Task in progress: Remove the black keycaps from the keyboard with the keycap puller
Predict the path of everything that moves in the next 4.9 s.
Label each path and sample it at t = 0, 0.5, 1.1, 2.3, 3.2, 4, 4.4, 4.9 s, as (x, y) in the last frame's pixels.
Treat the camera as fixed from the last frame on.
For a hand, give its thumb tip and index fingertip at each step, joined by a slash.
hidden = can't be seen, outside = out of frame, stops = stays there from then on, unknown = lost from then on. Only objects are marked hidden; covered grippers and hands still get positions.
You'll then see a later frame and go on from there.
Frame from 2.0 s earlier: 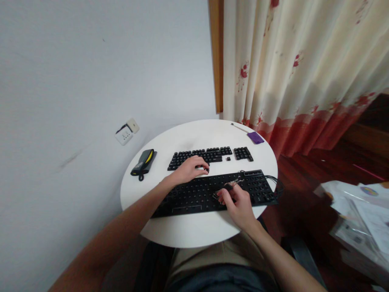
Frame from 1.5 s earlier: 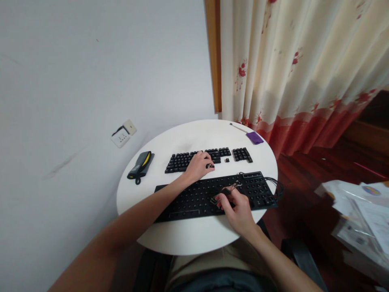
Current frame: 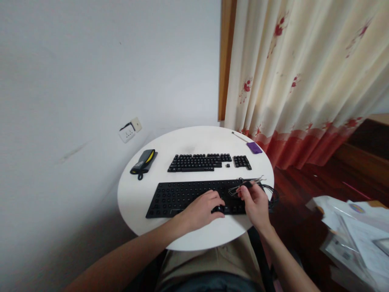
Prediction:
wire keycap puller with black handle: (246, 186) (221, 197) (229, 193) (227, 193) (219, 200) (223, 197) (227, 194) (230, 195)
black keycap: (219, 208) (219, 208) (219, 208) (219, 208) (219, 208) (219, 208) (220, 206) (219, 198)
left hand: (224, 218)/(225, 208) (223, 218)/(222, 208) (221, 212)/(221, 209) (219, 206)/(220, 208) (219, 213)/(218, 211) (218, 212)/(219, 209) (219, 210)/(221, 206) (219, 202)/(221, 196)
right hand: (242, 186)/(240, 190) (221, 203)/(219, 207) (227, 196)/(226, 203) (226, 196)/(226, 204) (221, 204)/(218, 209) (223, 200)/(223, 208) (227, 196)/(226, 205) (227, 196)/(223, 200)

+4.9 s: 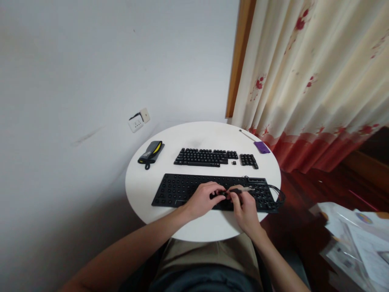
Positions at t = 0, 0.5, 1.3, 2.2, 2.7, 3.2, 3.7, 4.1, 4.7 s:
wire keycap puller with black handle: (236, 191) (234, 191) (233, 192) (243, 189) (245, 190) (241, 191) stops
black keycap: (224, 194) (222, 192) (222, 192) (226, 196) (225, 189) (216, 178) (224, 165) stops
left hand: (225, 197)/(227, 192) (225, 194)/(227, 190) (224, 196)/(227, 192) (227, 198)/(230, 195) (227, 193)/(224, 187) (219, 182)/(216, 176) (225, 169)/(226, 167) (225, 169)/(225, 165) (225, 167)/(224, 164)
right hand: (234, 193)/(228, 196) (233, 192)/(226, 192) (232, 193)/(227, 194) (239, 190)/(236, 192) (241, 192)/(235, 194) (237, 191)/(231, 194) stops

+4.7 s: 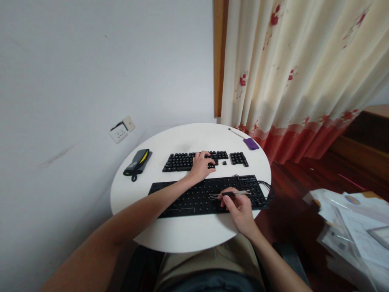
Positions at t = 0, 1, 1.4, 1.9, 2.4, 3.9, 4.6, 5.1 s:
wire keycap puller with black handle: (229, 195) (249, 194) (244, 192) (227, 193) (221, 193) (227, 194) (224, 196) (225, 199)
left hand: (216, 169)/(215, 166) (197, 187)/(201, 189) (222, 212)/(223, 204) (221, 213)/(221, 204) (222, 212)/(222, 205) (222, 211)/(221, 208) stops
right hand: (225, 195)/(220, 200) (246, 192)/(239, 194) (237, 193)/(234, 199) (224, 197)/(224, 203) (220, 196)/(222, 204) (227, 198)/(226, 205) (226, 204)/(225, 209) (225, 203)/(224, 208)

